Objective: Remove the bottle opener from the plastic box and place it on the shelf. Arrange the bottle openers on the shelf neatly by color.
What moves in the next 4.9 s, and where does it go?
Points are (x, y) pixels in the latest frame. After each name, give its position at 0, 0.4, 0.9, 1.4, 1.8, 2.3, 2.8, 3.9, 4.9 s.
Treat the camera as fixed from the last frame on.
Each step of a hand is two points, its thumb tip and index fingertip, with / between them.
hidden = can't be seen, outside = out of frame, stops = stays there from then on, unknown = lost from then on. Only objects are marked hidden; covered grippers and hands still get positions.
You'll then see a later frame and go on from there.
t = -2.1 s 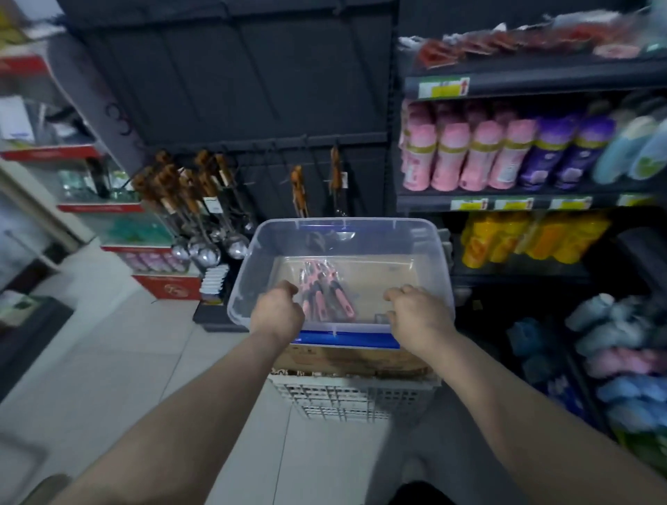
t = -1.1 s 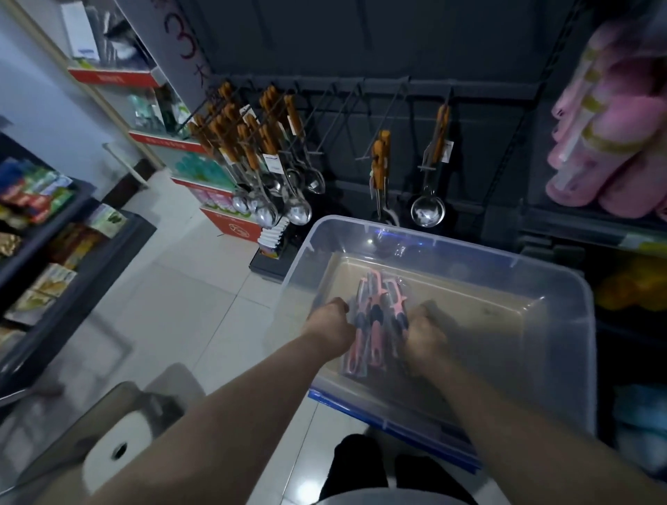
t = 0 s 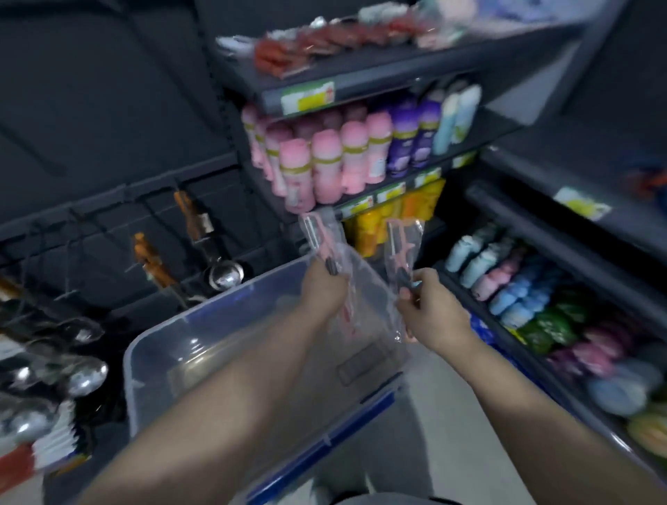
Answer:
bunch of pink peelers in plastic sleeves: (331, 266) (615, 312) outside outside outside outside stops
pink peeler in plastic sleeve: (403, 273) outside outside outside outside hidden hidden hidden hidden
pile of blue and orange bottle openers: (651, 185) (651, 185) (651, 185) (651, 185) (651, 185) (651, 185) outside outside outside
left hand: (344, 272)/(340, 264) (639, 323)/(626, 310) outside outside outside outside outside outside outside
right hand: (399, 290)/(410, 282) outside outside outside outside outside outside outside outside

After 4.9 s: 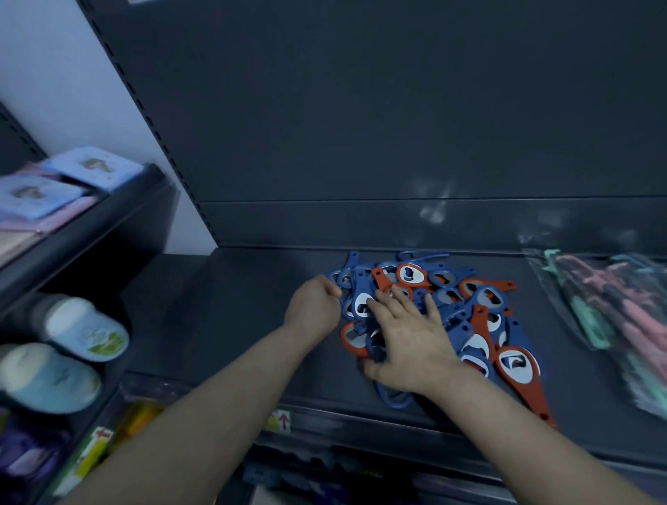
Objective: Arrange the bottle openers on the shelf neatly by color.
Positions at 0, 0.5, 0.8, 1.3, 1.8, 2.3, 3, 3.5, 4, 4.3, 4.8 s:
pile of blue and orange bottle openers: (438, 323) (460, 317) (481, 320) stops
blue bottle opener: hidden (362, 305) (289, 282) (260, 283) (259, 277) (247, 264) (254, 268) (237, 269) hidden hidden hidden
blue bottle opener: hidden hidden hidden (297, 287) (291, 302) (253, 287) (258, 293) (257, 277) (262, 272) (257, 269) (257, 269)
left hand: (327, 298)/(338, 296) (368, 300)/(342, 307) (283, 274)/(285, 279) (254, 289)/(255, 277) (254, 278)/(254, 262) (235, 273)/(239, 260) (252, 266)/(253, 255) (242, 278)/(245, 261) (249, 268)/(249, 253) (303, 273)/(315, 268) (356, 272)/(352, 253)
right hand: (358, 359)/(367, 291) (383, 313)/(371, 280) (350, 298)/(335, 280) (291, 305)/(277, 286) (268, 305)/(282, 284) (240, 276)/(252, 260) (248, 291)/(260, 274) (248, 275)/(242, 255) (261, 271)/(259, 250) (354, 290)/(343, 277) (369, 295)/(354, 272)

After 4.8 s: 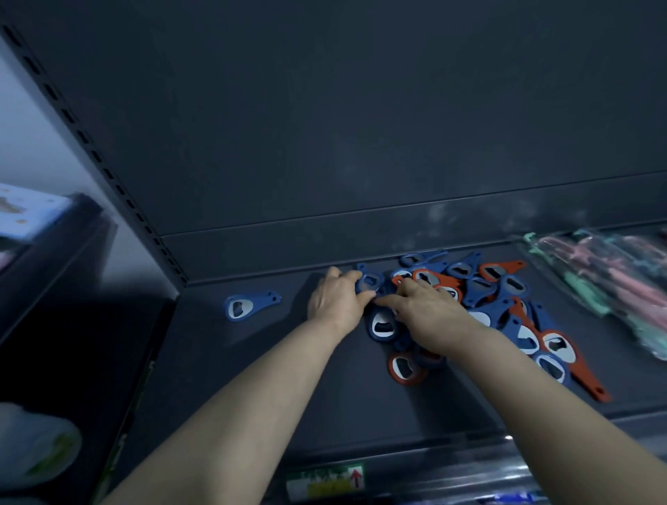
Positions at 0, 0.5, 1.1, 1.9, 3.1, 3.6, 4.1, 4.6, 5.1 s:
blue bottle opener: (368, 282) (366, 282) (259, 320) (239, 306) stops
blue bottle opener: hidden (386, 296) (315, 321) (236, 335) (239, 317) stops
blue bottle opener: hidden hidden hidden (353, 284) (353, 284) (360, 275) (303, 319) (246, 340) (239, 321)
blue bottle opener: hidden hidden hidden (363, 308) (382, 303) (406, 297) (342, 318) (274, 353) (233, 350)
left hand: (372, 287)/(358, 267) (369, 297)/(355, 276) (253, 326)/(241, 321) (197, 323)/(204, 307) (335, 284)/(331, 277) (376, 286)/(347, 285) (301, 318)/(305, 305) (237, 340)/(236, 313) (193, 349)/(203, 335)
right hand: (397, 309)/(372, 287) (383, 315)/(366, 288) (325, 330)/(333, 319) (242, 329)/(240, 313) (381, 294)/(381, 286) (415, 285)/(403, 271) (355, 308)/(343, 301) (287, 340)/(275, 333) (240, 335)/(231, 326)

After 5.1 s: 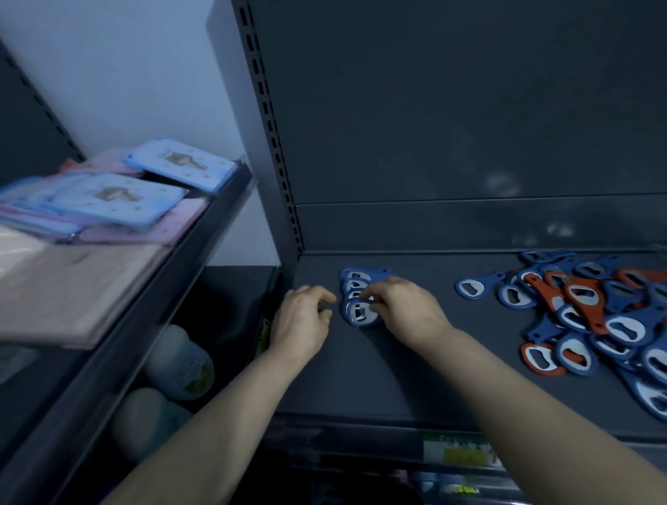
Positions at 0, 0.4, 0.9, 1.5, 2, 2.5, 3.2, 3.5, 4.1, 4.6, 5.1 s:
blue bottle opener: (362, 314) (360, 321) (358, 306) (359, 293) stops
blue bottle opener: (475, 286) (475, 286) (475, 286) (475, 286) (480, 283) (435, 308) (358, 303) stops
blue bottle opener: (518, 296) (518, 296) (518, 296) (517, 297) (516, 298) (483, 309) (389, 324) (360, 319) (359, 313) (357, 307) (357, 307)
left hand: (325, 308)/(333, 297) (362, 324)/(350, 282) (358, 309)/(345, 276) (443, 289)/(438, 278) (483, 288)/(460, 272) (442, 319)/(439, 295) (361, 315)/(342, 264) (333, 310)/(335, 289) (358, 321)/(346, 290) (429, 310)/(423, 284) (589, 321)/(576, 306)
right hand: (371, 301)/(361, 292) (377, 321)/(371, 290) (376, 304)/(374, 275) (482, 304)/(458, 297) (546, 293)/(529, 279) (492, 298)/(496, 286) (397, 318)/(396, 311) (363, 307)/(363, 298) (381, 316)/(382, 281) (447, 329)/(440, 307) (655, 331)/(620, 290)

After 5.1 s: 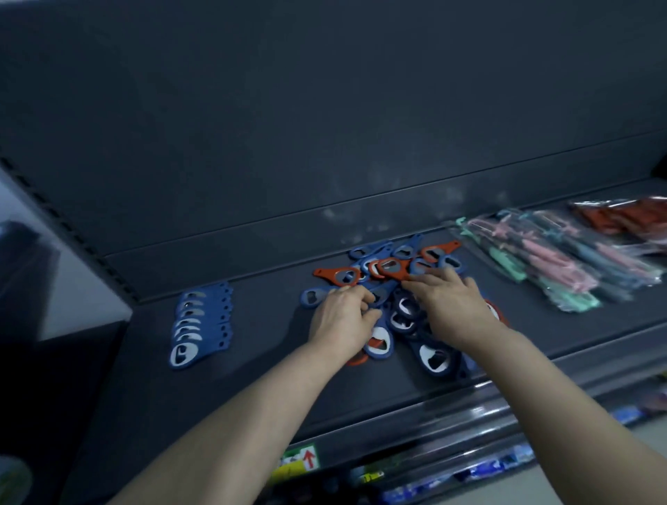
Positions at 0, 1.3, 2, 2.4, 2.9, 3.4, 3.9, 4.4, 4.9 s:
blue bottle opener: (378, 337) (192, 377) (187, 359) stops
blue bottle opener: (409, 306) (237, 365) (177, 373) (182, 372) stops
blue bottle opener: hidden hidden hidden hidden hidden (400, 320) (404, 321) (257, 359) (193, 384)
blue bottle opener: hidden hidden hidden hidden hidden hidden (434, 300) (299, 347) (216, 405)
left hand: (380, 306)/(373, 295) (182, 398)/(175, 350) (158, 399)/(156, 356) (178, 386)/(166, 352) (309, 338)/(311, 320) (410, 317)/(387, 299) (419, 333)/(390, 318) (254, 359)/(247, 350) (188, 382)/(174, 364)
right hand: (426, 301)/(401, 272) (243, 355)/(243, 349) (174, 362)/(177, 343) (197, 372)/(195, 348) (347, 335)/(339, 323) (431, 313)/(429, 297) (442, 292)/(452, 288) (305, 339)/(313, 331) (213, 394)/(221, 383)

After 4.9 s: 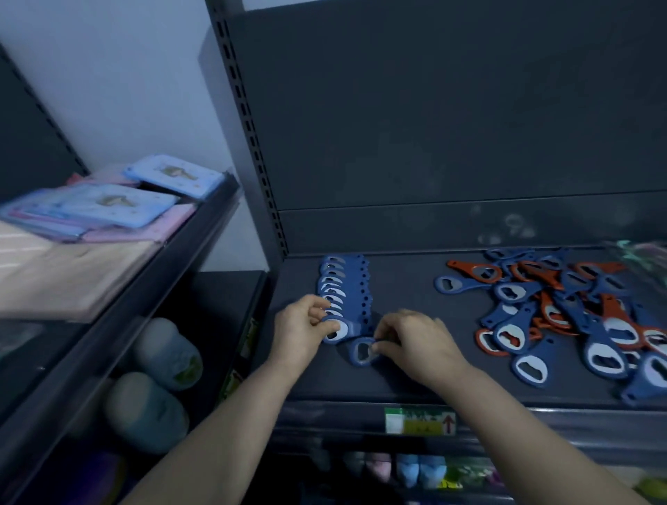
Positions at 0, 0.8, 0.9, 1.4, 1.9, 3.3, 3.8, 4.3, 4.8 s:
blue bottle opener: (365, 351) (334, 339) stops
blue bottle opener: (534, 365) (534, 365) (534, 365) (527, 365) (521, 365) (329, 344) stops
blue bottle opener: hidden hidden hidden hidden (550, 353) (358, 359) (334, 357) stops
left hand: (340, 326)/(332, 308) (330, 352)/(313, 304) (336, 348)/(321, 302) (481, 334)/(476, 324) (534, 347)/(498, 310) (334, 357)/(324, 317) (332, 368)/(323, 335) (330, 360)/(321, 331) (452, 338)/(448, 325)
right hand: (370, 339)/(375, 333) (347, 342)/(353, 312) (348, 341)/(353, 310) (528, 336)/(511, 325) (552, 359)/(534, 331) (383, 363)/(385, 356) (357, 359)/(355, 336) (358, 359)/(351, 333) (481, 349)/(471, 343)

